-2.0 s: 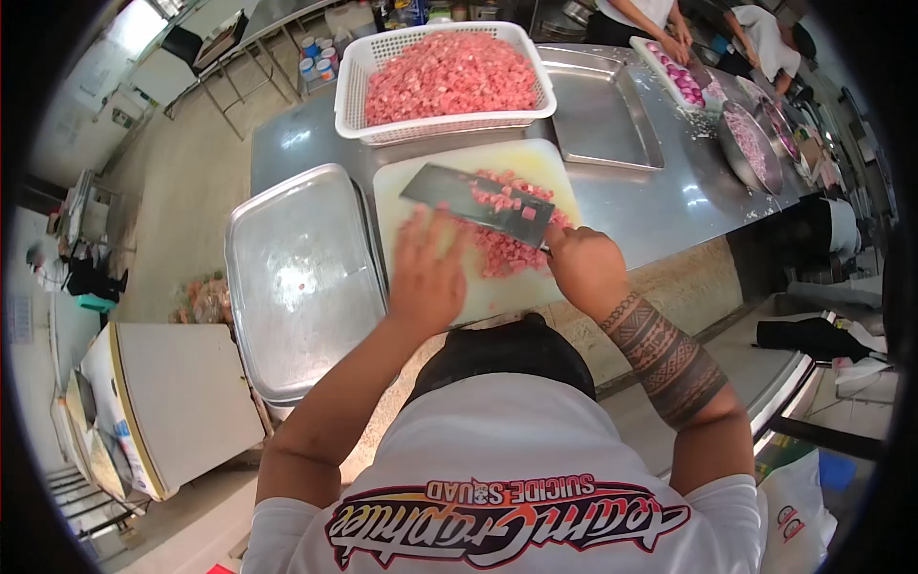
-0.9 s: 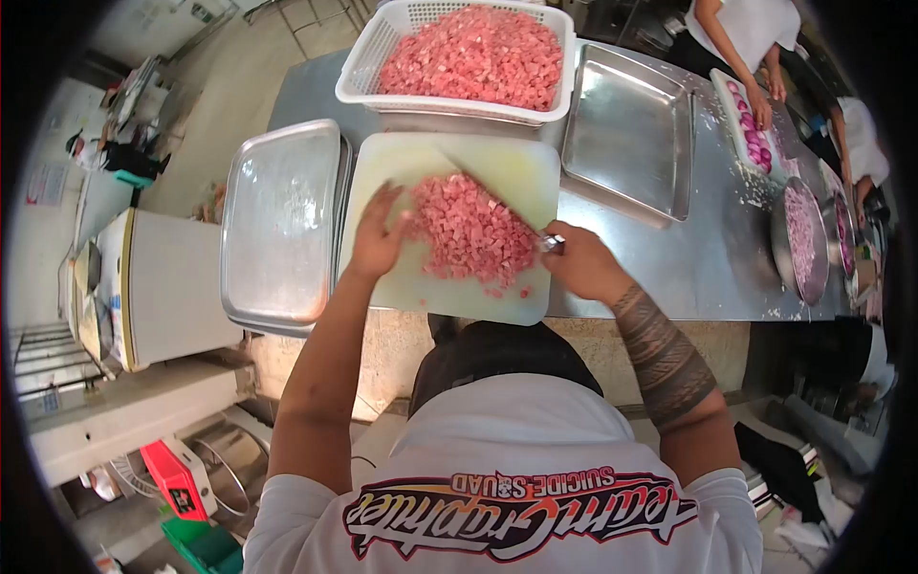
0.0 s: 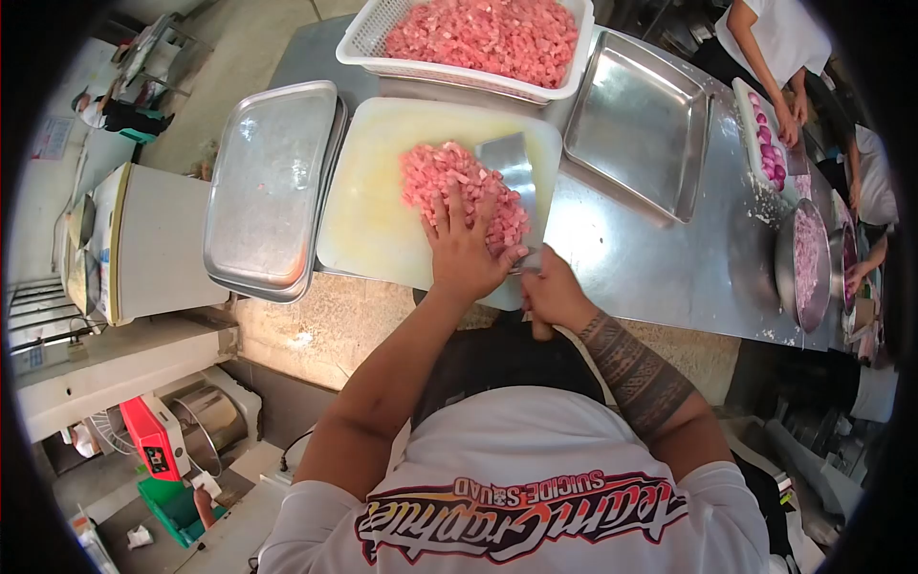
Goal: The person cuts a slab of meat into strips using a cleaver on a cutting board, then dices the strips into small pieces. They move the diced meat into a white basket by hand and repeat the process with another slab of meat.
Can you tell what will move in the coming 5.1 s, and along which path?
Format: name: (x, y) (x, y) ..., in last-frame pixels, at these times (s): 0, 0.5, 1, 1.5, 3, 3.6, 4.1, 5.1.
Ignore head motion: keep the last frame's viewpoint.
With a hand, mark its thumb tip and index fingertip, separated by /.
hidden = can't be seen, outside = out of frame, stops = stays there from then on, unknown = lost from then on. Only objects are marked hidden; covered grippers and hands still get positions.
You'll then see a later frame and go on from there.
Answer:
steel cleaver with wooden handle: (514, 187) (513, 262) (509, 154) (548, 183) (424, 191) (403, 133) (537, 215) (549, 7)
pile of diced pink meat: (462, 194) (454, 189) (464, 70) (420, 168) (400, 182) (402, 75) hidden hidden
left hand: (526, 246)/(492, 188) (516, 251)/(485, 195) (511, 125)/(496, 58) outside (425, 224)/(412, 164) (423, 104)/(405, 48) (438, 13)/outside (495, 191)/(532, 82)
right hand: (524, 272)/(523, 265) (513, 286)/(506, 273) (498, 166)/(495, 154) (556, 265)/(550, 244) (396, 270)/(406, 270) (392, 176)/(405, 176) (516, 291)/(518, 273) (536, 106)/(531, 89)

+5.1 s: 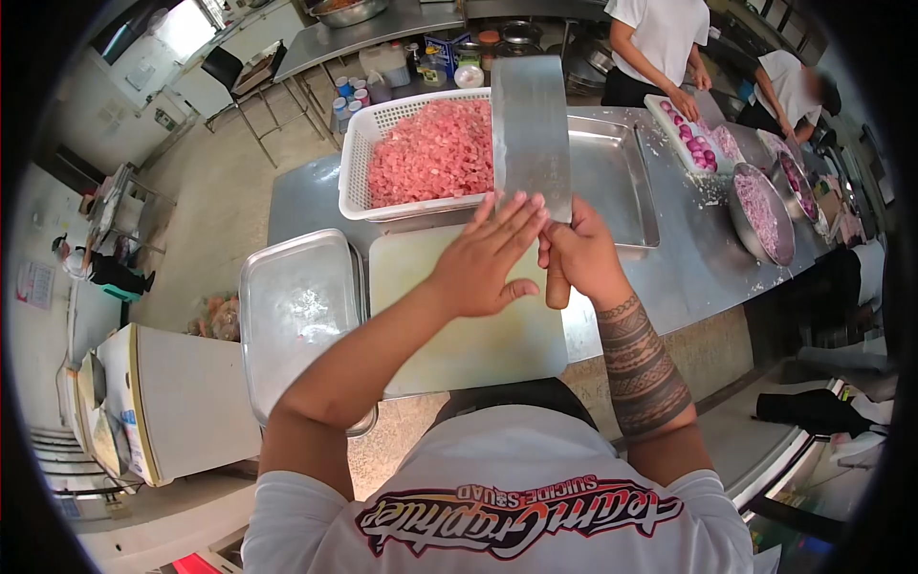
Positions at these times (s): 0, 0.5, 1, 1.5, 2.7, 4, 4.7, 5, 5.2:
steel cleaver with wooden handle: (532, 143) (564, 247) (536, 290) (542, 290) (535, 290) (515, 287) (507, 296) stops
white plastic basket of diced meat: (433, 154) (433, 154) (433, 154) (433, 154) (433, 154) (446, 155) (446, 166) stops
left hand: (542, 292)/(543, 209) (403, 191)/(402, 181) (470, 183)/(459, 182) (373, 229)/(369, 232) (364, 259)/(368, 252) (484, 202)/(474, 192) (514, 195)/(513, 164) (473, 195)/(476, 156) (444, 195)/(445, 149)
right hand: (546, 223)/(538, 211) (574, 308)/(570, 299) (553, 349)/(562, 340) (558, 348)/(567, 340) (546, 351)/(555, 341) (547, 337)/(554, 320) (541, 198)/(558, 186) stops

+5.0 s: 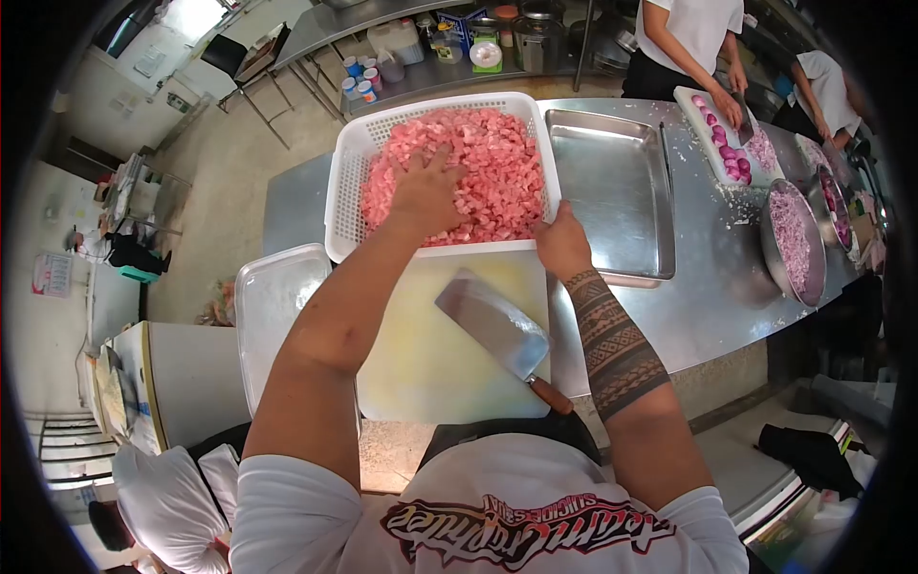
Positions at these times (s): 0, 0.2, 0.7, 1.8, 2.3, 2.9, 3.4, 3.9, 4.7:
left hand: (459, 220)/(464, 172) (426, 218)/(429, 164) (487, 190)/(497, 150) (373, 234)/(381, 182) (497, 230)/(494, 171) (504, 126)/(514, 104) (508, 218)/(524, 190) (367, 199)/(374, 181) (421, 244)/(437, 198)
right hand: (541, 223)/(565, 205) (540, 223)/(563, 208) (542, 223)/(564, 210) (546, 227)/(569, 207) (544, 226)/(565, 209) (541, 227)/(563, 213) (542, 228)/(561, 211) (548, 220)/(568, 182) (598, 328)/(596, 292)

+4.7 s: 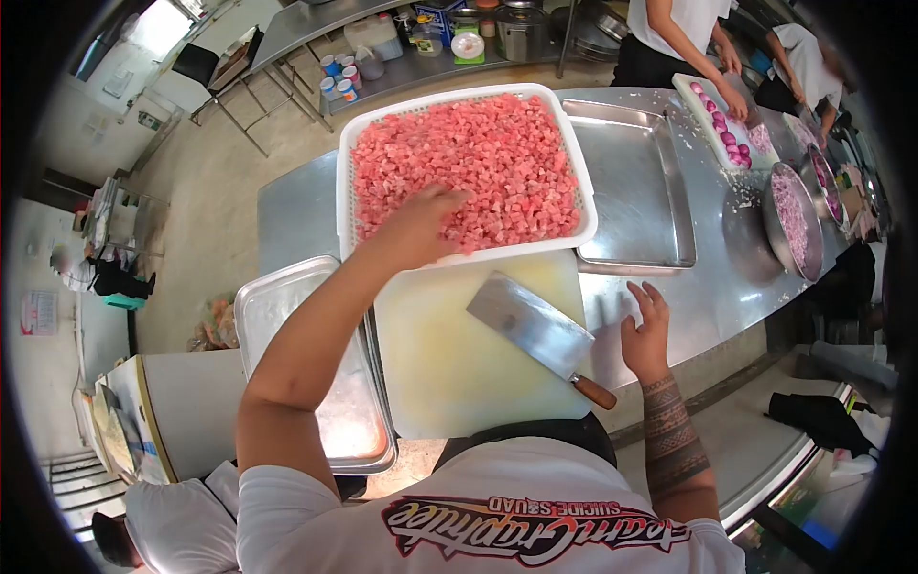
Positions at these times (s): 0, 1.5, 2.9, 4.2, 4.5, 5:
left hand: (456, 249)/(470, 197) (408, 139)/(419, 130) (345, 193)/(341, 197) (422, 227)/(426, 219) (402, 257)/(408, 222) (458, 413)/(452, 398)
right hand: (634, 320)/(632, 285) (639, 364)/(641, 333) (573, 168)/(583, 166) (676, 382)/(684, 369) (669, 367)/(671, 353) (602, 360)/(594, 350)

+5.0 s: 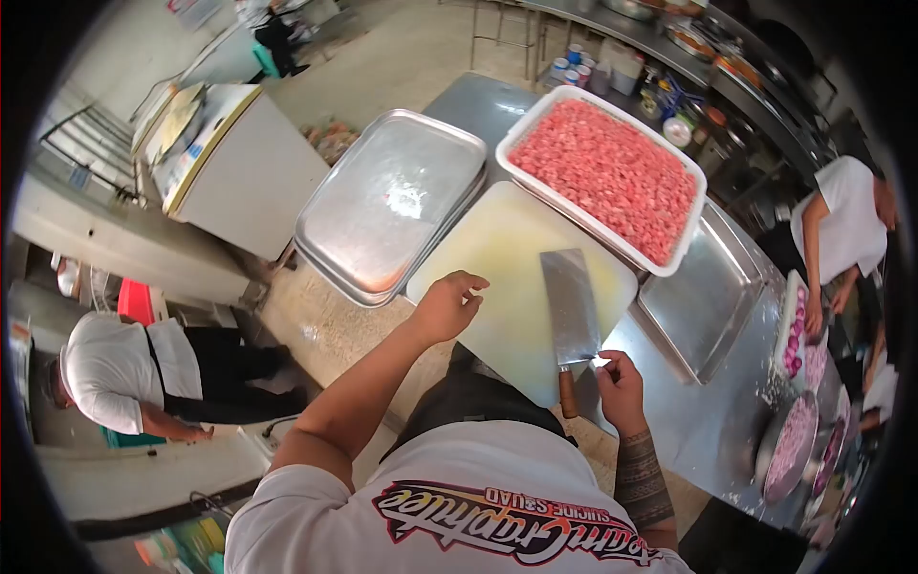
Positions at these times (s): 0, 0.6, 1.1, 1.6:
left hand: (477, 299)/(484, 285) (322, 216)/(320, 209) (305, 210)/(315, 194) (304, 209)/(317, 197)
right hand: (598, 370)/(599, 358) (536, 356)/(539, 342) (411, 281)/(416, 269) (364, 201)/(370, 191)

